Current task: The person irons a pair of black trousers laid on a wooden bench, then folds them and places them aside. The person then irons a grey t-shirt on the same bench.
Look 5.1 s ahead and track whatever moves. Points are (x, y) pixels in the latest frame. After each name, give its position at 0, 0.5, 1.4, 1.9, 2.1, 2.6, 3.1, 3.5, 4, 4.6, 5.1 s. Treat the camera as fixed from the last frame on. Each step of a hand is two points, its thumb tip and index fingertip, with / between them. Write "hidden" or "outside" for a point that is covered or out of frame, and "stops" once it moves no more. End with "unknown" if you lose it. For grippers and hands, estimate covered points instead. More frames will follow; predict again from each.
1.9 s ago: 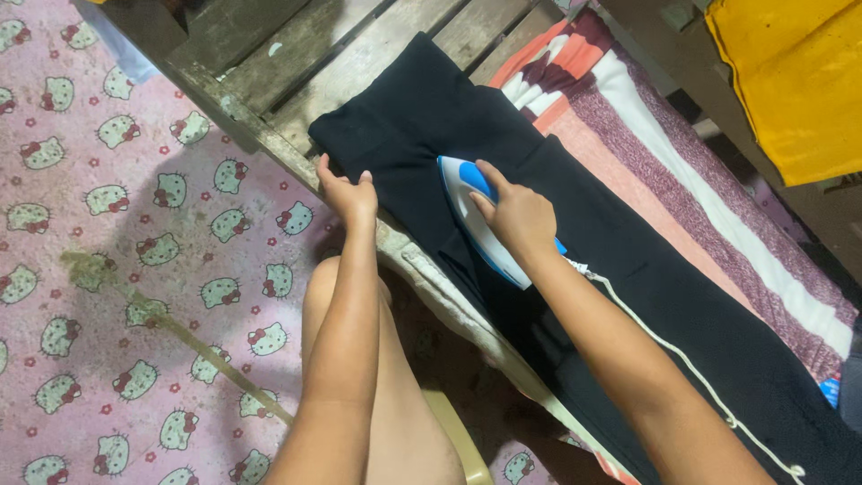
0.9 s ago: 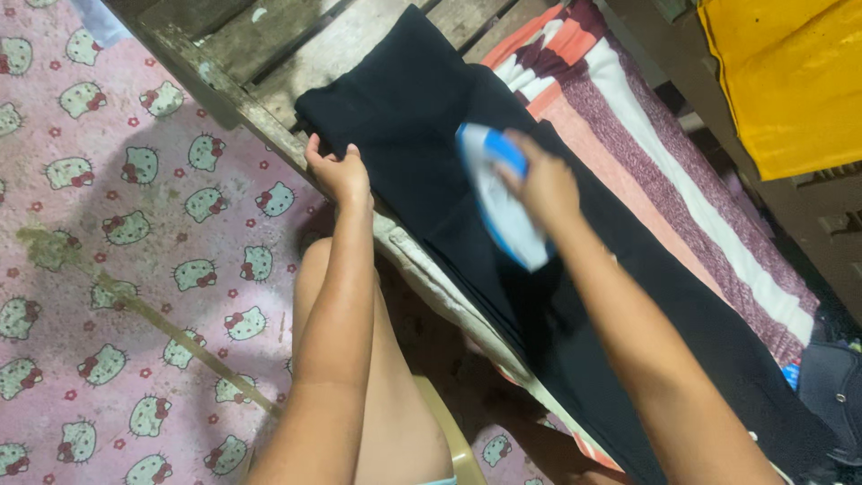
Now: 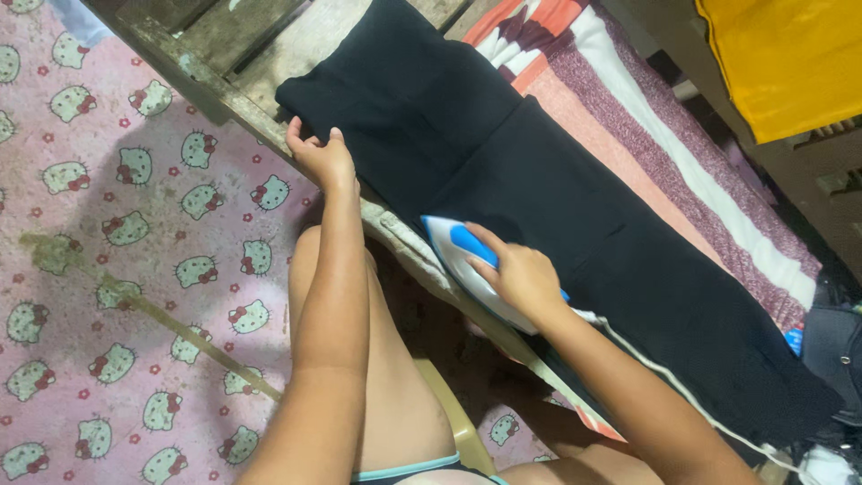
blue and white iron: (478, 269) (473, 258) (628, 244) (670, 330) (665, 328) (668, 335) (599, 315) (495, 229) (529, 297) (544, 291) (481, 225)
black trousers: (559, 229) (563, 231) (563, 231) (607, 289) (600, 290) (573, 272) (569, 240) (571, 241) (558, 237) (569, 235) (562, 242)
left hand: (336, 132)/(296, 119) (374, 133)/(324, 111) (472, 215)/(468, 168) (566, 304)/(586, 278) (556, 271)/(575, 254) (348, 3)/outside (340, 124)/(305, 123) (315, 103)/(309, 108) (298, 92)/(286, 116) (290, 95)/(291, 117) (308, 95)/(279, 108)
right hand: (466, 259)/(465, 221) (466, 235)/(481, 198) (641, 212)/(670, 195) (689, 303)/(719, 291) (684, 302)/(711, 291) (688, 308)/(715, 297) (589, 301)/(602, 266) (481, 217)/(491, 181) (517, 295)/(521, 259) (539, 267)/(558, 235) (473, 201)/(488, 166)

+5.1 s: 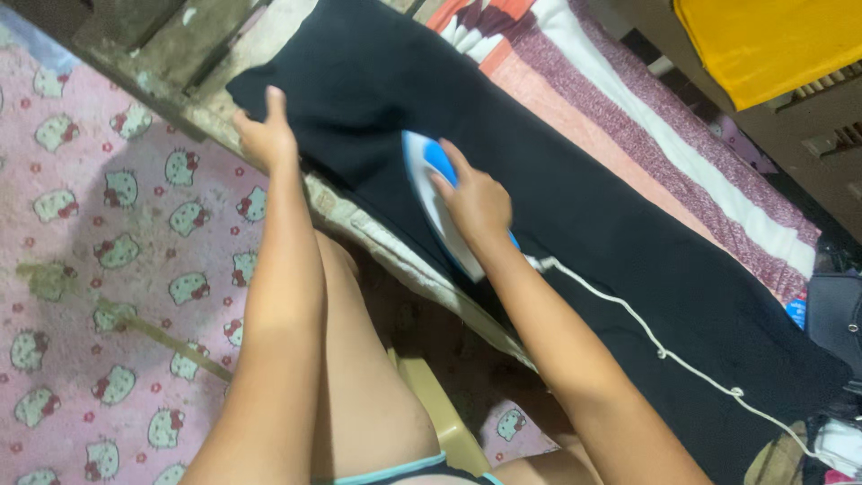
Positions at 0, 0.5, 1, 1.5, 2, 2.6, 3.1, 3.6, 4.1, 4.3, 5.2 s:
blue and white iron: (444, 202) (496, 209) (515, 156) (633, 246) (603, 258) (512, 136) (510, 149) (504, 158) (589, 198) (645, 262) (759, 420)
black trousers: (539, 216) (551, 210) (516, 239) (533, 203) (528, 224) (509, 233) (511, 244) (514, 240) (508, 223) (534, 224) (561, 269)
left hand: (273, 95)/(247, 111) (291, 98)/(274, 100) (289, 104)/(275, 108) (296, 94)/(270, 100) (289, 100)/(285, 109) (278, 108)/(278, 124) (276, 108)/(280, 114) (277, 107)/(281, 126) (278, 105)/(282, 115) (304, 119)/(303, 121) (351, 151)/(352, 154)
right hand: (432, 179)/(445, 143) (488, 183)/(504, 151) (515, 112)/(538, 86) (668, 221)/(698, 205) (618, 244)/(636, 212) (504, 101)/(522, 68) (505, 116)/(520, 84) (495, 136)/(502, 101) (603, 167)/(629, 144) (676, 241)/(706, 224) unknown

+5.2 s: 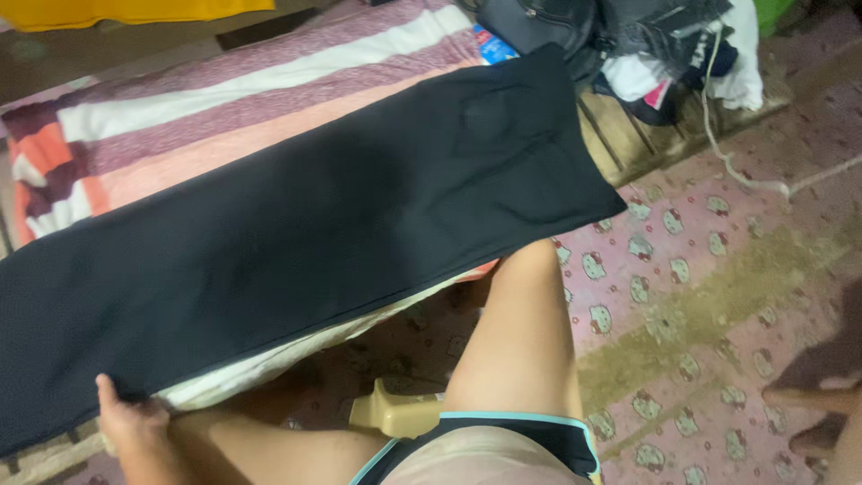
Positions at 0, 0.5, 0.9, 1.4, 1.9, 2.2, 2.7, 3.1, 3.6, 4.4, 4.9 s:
blue and white iron: (579, 116) (712, 98) (650, 110) (620, 125) stops
black trousers: (310, 236) (307, 231) (307, 229) (309, 226) (324, 219) (323, 225) (318, 212) (284, 214) (99, 222) (131, 266) (162, 284)
left hand: (92, 367)/(116, 356) (89, 378)/(115, 374) (88, 390)/(107, 381) (102, 385)/(61, 428) (75, 353)/(72, 366) (60, 378)/(13, 413) (309, 270)/(276, 244) (329, 294)/(286, 258) (282, 293)/(298, 261) (324, 269)/(330, 281) (319, 325)/(310, 317)

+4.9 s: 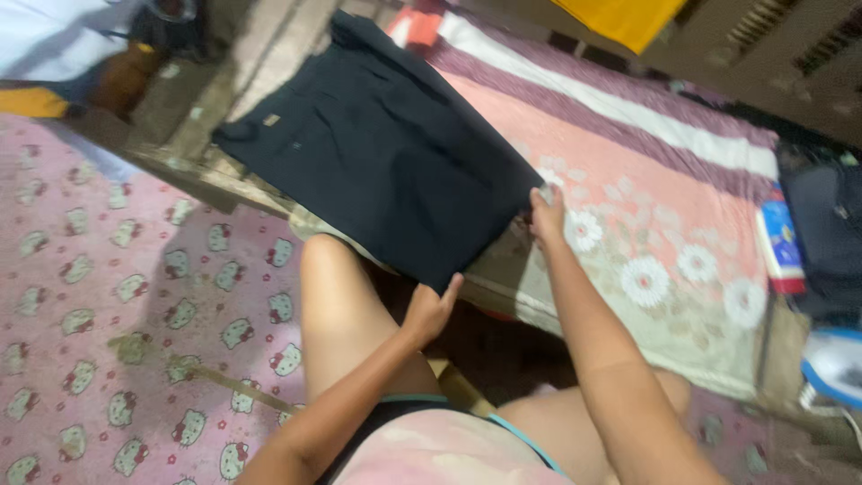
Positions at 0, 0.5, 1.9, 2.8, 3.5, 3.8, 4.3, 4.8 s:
black trousers: (391, 162) (381, 196) hidden hidden hidden hidden hidden outside
left hand: (459, 275)/(452, 265) (436, 311)/(428, 322) unknown
right hand: (534, 190)/(548, 184) (518, 217)/(523, 226) unknown

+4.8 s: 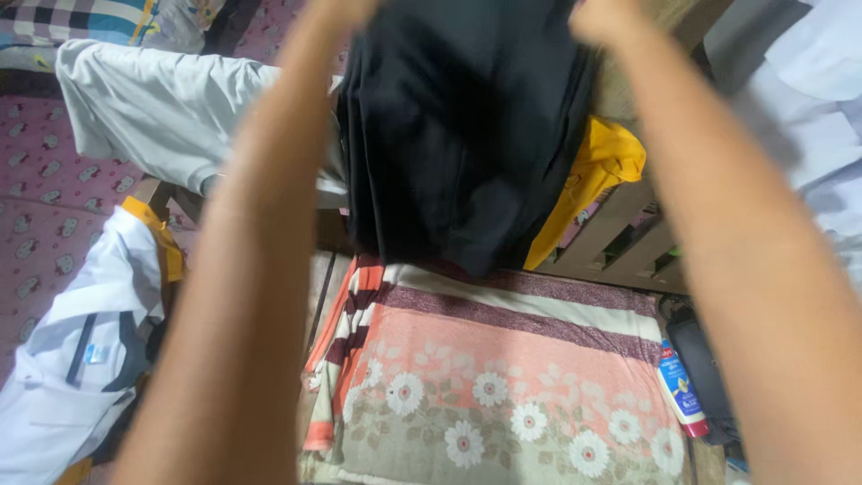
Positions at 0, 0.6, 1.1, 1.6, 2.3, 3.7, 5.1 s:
black trousers: (465, 135) (456, 135) (413, 136) (413, 136) (413, 136) hidden hidden
grey t-shirt: (182, 115) (182, 115) (223, 117) (227, 134) (186, 226) (454, 356) (447, 363)
metal wire hanger: (255, 201) (255, 201) (246, 185) hidden hidden (546, 366) (575, 411)
left hand: (401, 25)/(383, 18) (421, 72)/(406, 42) (252, 168)/(261, 173) (181, 159)/(192, 156) (103, 200)/(85, 176) (474, 413)/(434, 400) (411, 383)/(395, 390)
right hand: (580, 26)/(578, 3) (518, 60)/(531, 77) (518, 65)/(530, 84) (527, 39)/(542, 53) (491, 227)/(486, 217) (529, 380)/(554, 380) (575, 420)/(583, 419)

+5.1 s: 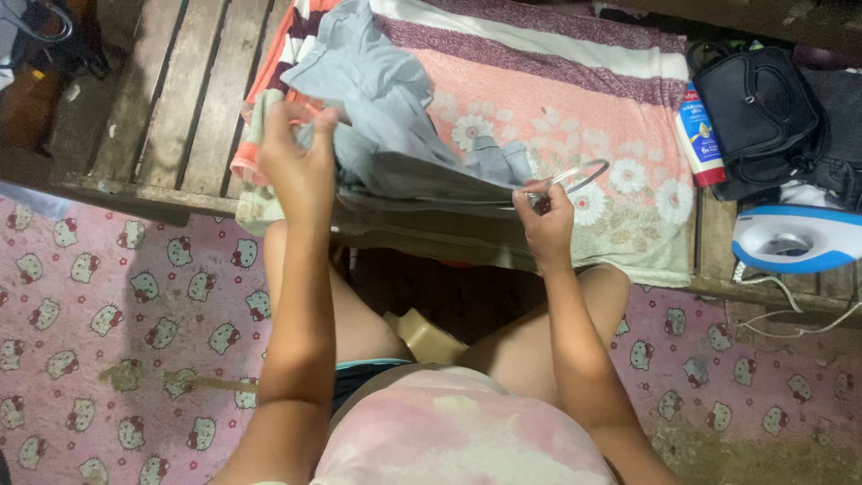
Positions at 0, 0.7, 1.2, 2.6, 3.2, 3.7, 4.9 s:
grey t-shirt: (384, 121) (398, 123) (422, 142) (409, 154) (409, 154) (409, 154) (415, 138)
metal wire hanger: (519, 197) (527, 201) (578, 147) hidden (176, 68) (177, 70) (223, 122)
left hand: (336, 117)/(317, 128) (382, 140)/(365, 149) (435, 176)/(421, 180) (265, 167)/(280, 169) (199, 148)/(213, 158) (189, 154)/(187, 149) (314, 136)/(302, 107)
right hand: (518, 197)/(526, 196) (544, 191)/(551, 191) (614, 159)/(611, 163) (410, 234)/(403, 221) (547, 281)/(542, 274) (569, 273)/(564, 267) (578, 181)/(594, 190)

